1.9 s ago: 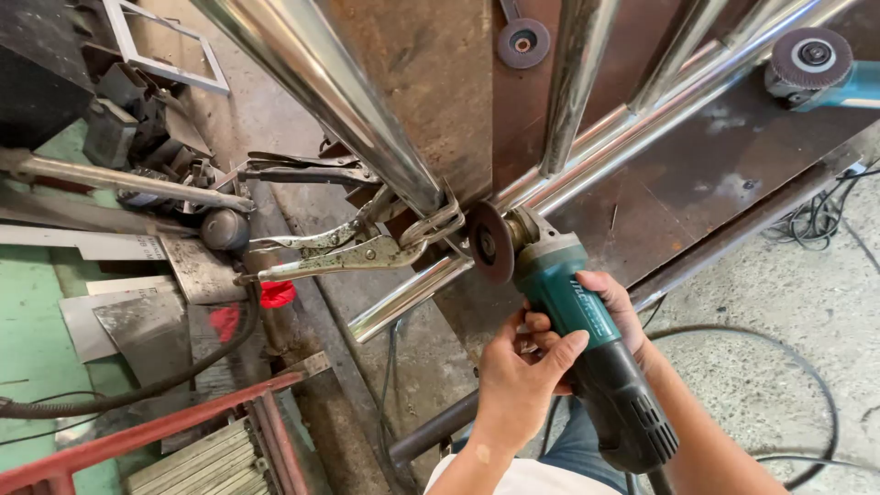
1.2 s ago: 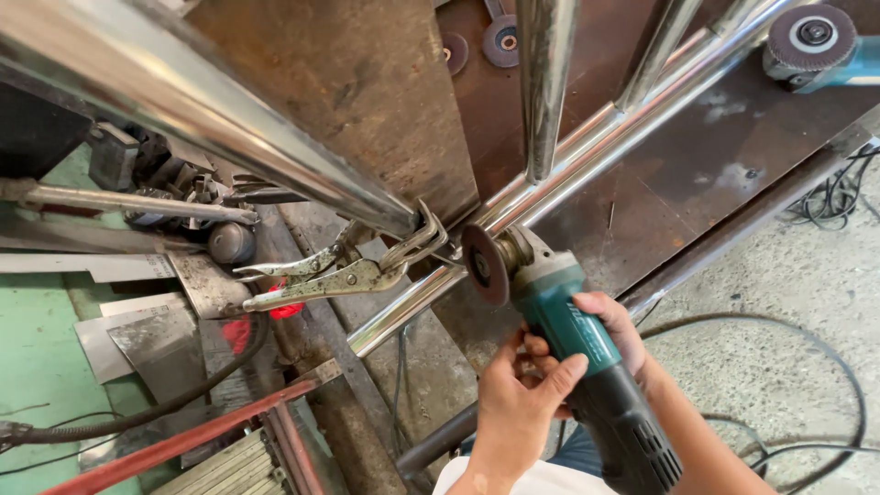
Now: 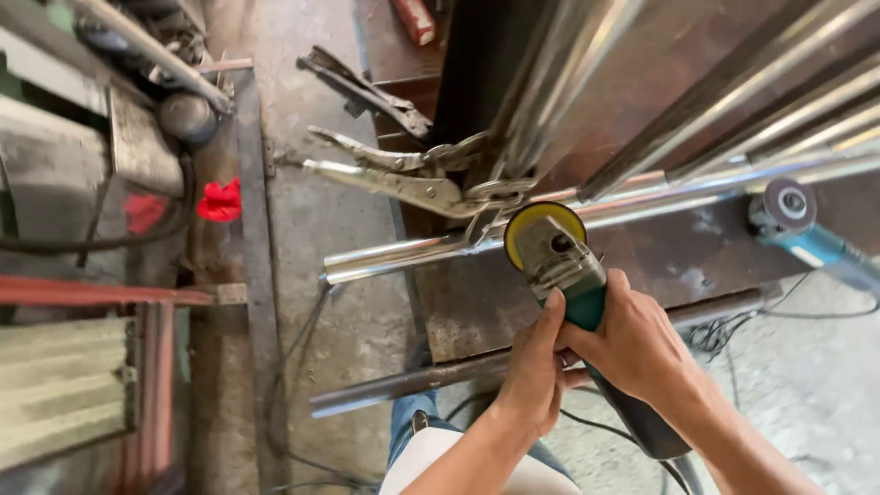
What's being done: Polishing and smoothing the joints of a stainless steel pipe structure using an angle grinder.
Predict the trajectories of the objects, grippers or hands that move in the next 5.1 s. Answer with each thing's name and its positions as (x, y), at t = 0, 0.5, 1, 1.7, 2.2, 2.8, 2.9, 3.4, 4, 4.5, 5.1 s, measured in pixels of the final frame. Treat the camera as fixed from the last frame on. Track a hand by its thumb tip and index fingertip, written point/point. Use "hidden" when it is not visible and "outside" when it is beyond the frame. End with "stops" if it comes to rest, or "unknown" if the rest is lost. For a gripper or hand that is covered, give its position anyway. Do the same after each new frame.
teal angle grinder with yellow-backed disc: (584, 302) (577, 302) (584, 303) (580, 301) (568, 321) (562, 321) (561, 321) (563, 318) (546, 343) (540, 315) (536, 308)
left hand: (553, 298)/(594, 321) (541, 300)/(588, 319) (549, 300)/(589, 315) (545, 298)/(582, 318) (536, 321)/(575, 325) (530, 321)/(571, 330) (529, 320)/(568, 329) (533, 318)/(570, 323) (541, 354)/(531, 332) (560, 334)/(526, 291) (547, 328)/(521, 282)
right hand: (560, 331)/(607, 316) (558, 325)/(596, 306) (562, 323)/(600, 301) (559, 323)/(604, 305) (553, 341)/(594, 313) (546, 341)/(585, 310) (547, 344)/(586, 313) (544, 338)/(584, 312) (539, 317)/(523, 312) (556, 281)/(505, 292) (556, 282)/(500, 285)

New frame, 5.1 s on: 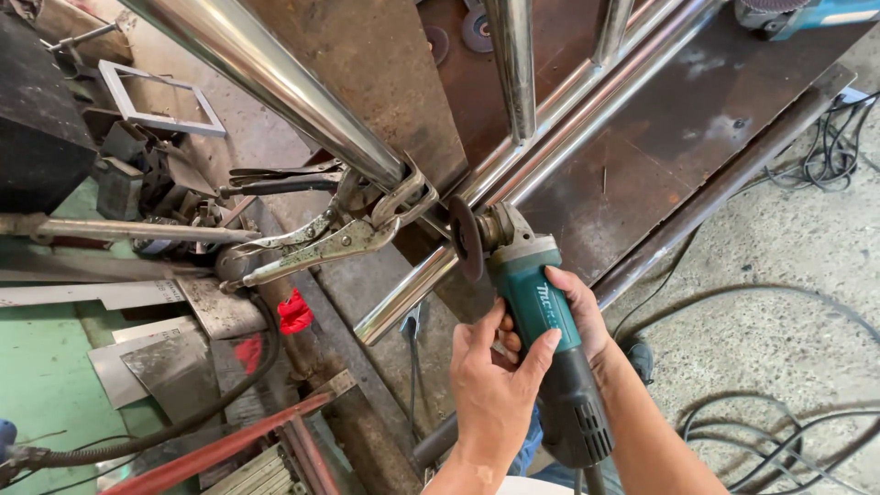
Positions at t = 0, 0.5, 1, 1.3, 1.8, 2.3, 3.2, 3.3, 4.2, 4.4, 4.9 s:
teal angle grinder with yellow-backed disc: (545, 313) (558, 334) (530, 344) (529, 346) (528, 345) (530, 336) (500, 340) (500, 339) (502, 337) (504, 337) (517, 346)
left hand: (554, 340)/(510, 304) (566, 360)/(525, 325) (521, 339)/(511, 326) (523, 341)/(512, 325) (519, 338)/(507, 326) (522, 325)/(511, 322) (494, 360)/(484, 338) (493, 363)/(481, 341) (498, 356)/(484, 338) (501, 356)/(491, 339) (507, 345)/(492, 329)
right hand: (555, 270)/(506, 302) (561, 292)/(524, 311) (523, 310)/(515, 313) (524, 311)/(515, 316) (519, 310)/(512, 314) (514, 299)/(508, 304) (486, 343)/(481, 327) (486, 345)/(480, 328) (489, 338)/(483, 323) (492, 338)/(487, 323) (506, 323)/(497, 312)

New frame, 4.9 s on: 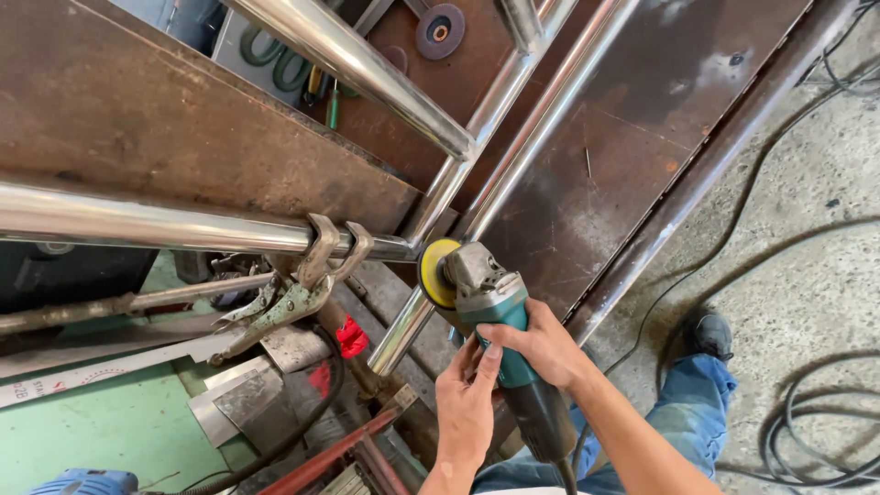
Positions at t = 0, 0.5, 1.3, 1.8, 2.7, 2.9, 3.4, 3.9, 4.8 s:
teal angle grinder with yellow-backed disc: (510, 349) (510, 343) (492, 332) (494, 335) (486, 325) (490, 324) (524, 351) (510, 343) (547, 364)
left hand: (495, 354)/(489, 334) (473, 363)/(508, 340) (444, 338)/(496, 349) (445, 344)/(498, 333) (430, 340)/(501, 323) (434, 337)/(503, 325) (517, 391)/(482, 356) (501, 384)/(469, 350) (514, 390)/(517, 366)
right hand: (490, 332)/(487, 318) (485, 353)/(499, 319) (476, 344)/(515, 306) (475, 347)/(518, 310) (463, 344)/(511, 306) (472, 343)/(513, 301) (536, 301)/(504, 323) (525, 288)/(494, 320) (550, 335)/(538, 325)

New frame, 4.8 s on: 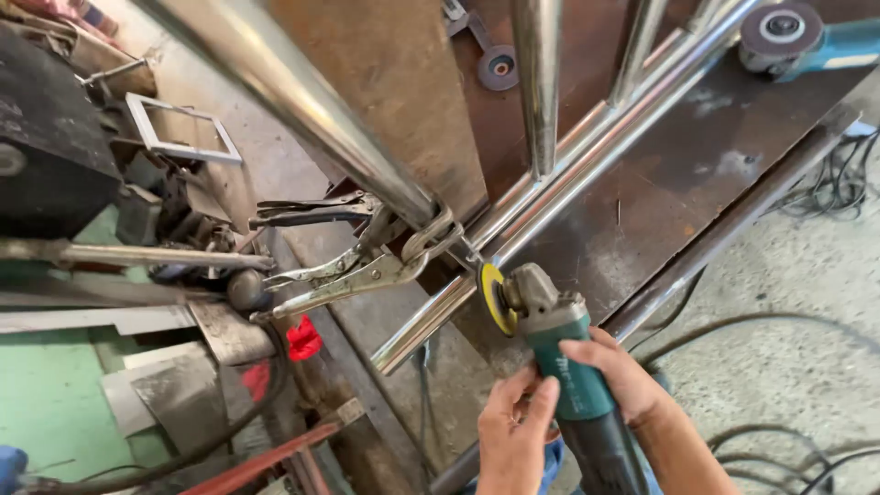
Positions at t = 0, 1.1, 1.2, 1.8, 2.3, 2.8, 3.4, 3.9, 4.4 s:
teal angle grinder with yellow-backed disc: (571, 374) (529, 367) (529, 368) (532, 366) (536, 367) (539, 357) (528, 340) (533, 338) (537, 336)
left hand: (549, 389)/(543, 371) (524, 357)/(519, 367) (525, 358)/(521, 360) (523, 356)/(520, 362) (527, 351)/(527, 362) (522, 358)/(532, 360) (493, 341)/(529, 345) (495, 337)/(532, 344) (496, 337)/(536, 344)
right hand: (575, 348)/(554, 341) (522, 353)/(513, 341) (524, 353)/(512, 341) (523, 352)/(511, 342) (525, 348)/(518, 342) (521, 359)/(520, 347) (501, 350)/(545, 325) (506, 348)/(544, 321) (508, 350)/(553, 326)

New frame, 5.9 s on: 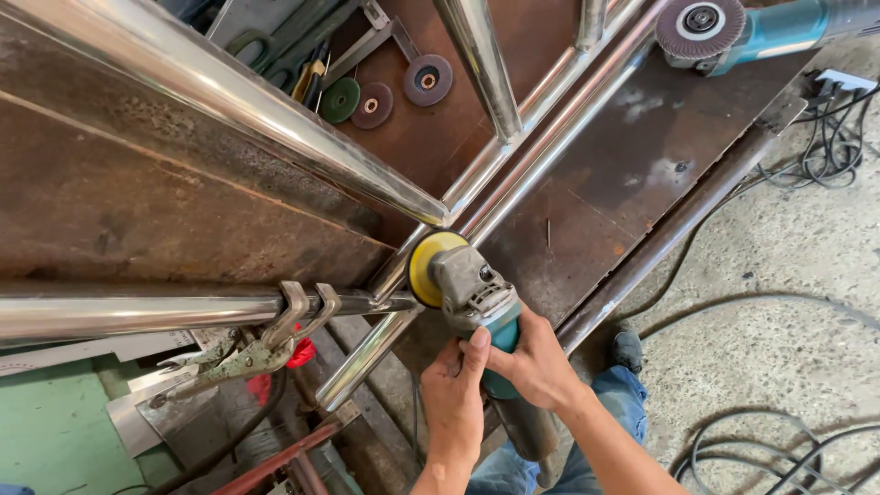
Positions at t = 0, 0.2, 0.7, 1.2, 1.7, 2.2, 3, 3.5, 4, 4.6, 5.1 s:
teal angle grinder with yellow-backed disc: (500, 338) (502, 338) (511, 330) (507, 337) (512, 323) (517, 310) (553, 311) (543, 322) (536, 346) (538, 367) (539, 370)
left hand: (481, 339)/(494, 340) (488, 340)/(496, 337) (505, 325)/(503, 337) (498, 333)/(497, 352) (500, 322)/(511, 316) (497, 307)/(510, 314) (553, 346)/(516, 310) (539, 354)/(506, 320) (535, 368)/(502, 337) (534, 385)/(509, 355) (534, 393)/(508, 358)
right hand: (469, 347)/(476, 311) (475, 351)/(480, 315) (486, 335)/(487, 313) (482, 341)/(481, 314) (482, 327)/(505, 297) (483, 315)/(520, 288) (572, 266)/(525, 295) (561, 279)/(516, 293) (566, 307)/(506, 316) (574, 332)/(512, 332) (581, 341)/(515, 338)

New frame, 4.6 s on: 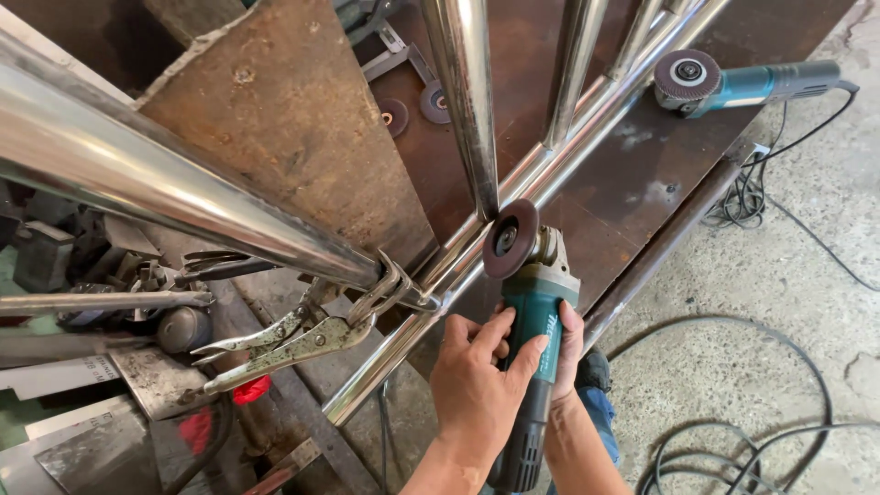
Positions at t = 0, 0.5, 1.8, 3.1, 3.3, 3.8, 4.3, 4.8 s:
teal angle grinder with yellow-backed disc: (536, 334) (536, 338) (561, 328) (517, 321) (520, 317) (516, 321) (518, 322) (542, 374)
left hand: (540, 344)/(515, 319) (540, 352)/(513, 322) (540, 352)/(555, 348) (519, 307)/(505, 321) (523, 302)/(507, 315) (515, 309)/(503, 328) (505, 316)/(505, 318) (532, 359)/(534, 349)
right hand: (567, 305)/(506, 307) (570, 316)/(508, 313) (533, 343)/(541, 307) (490, 316)/(492, 304) (494, 314)/(495, 298) (490, 320)/(495, 305) (488, 324)/(498, 300) (543, 433)/(554, 366)

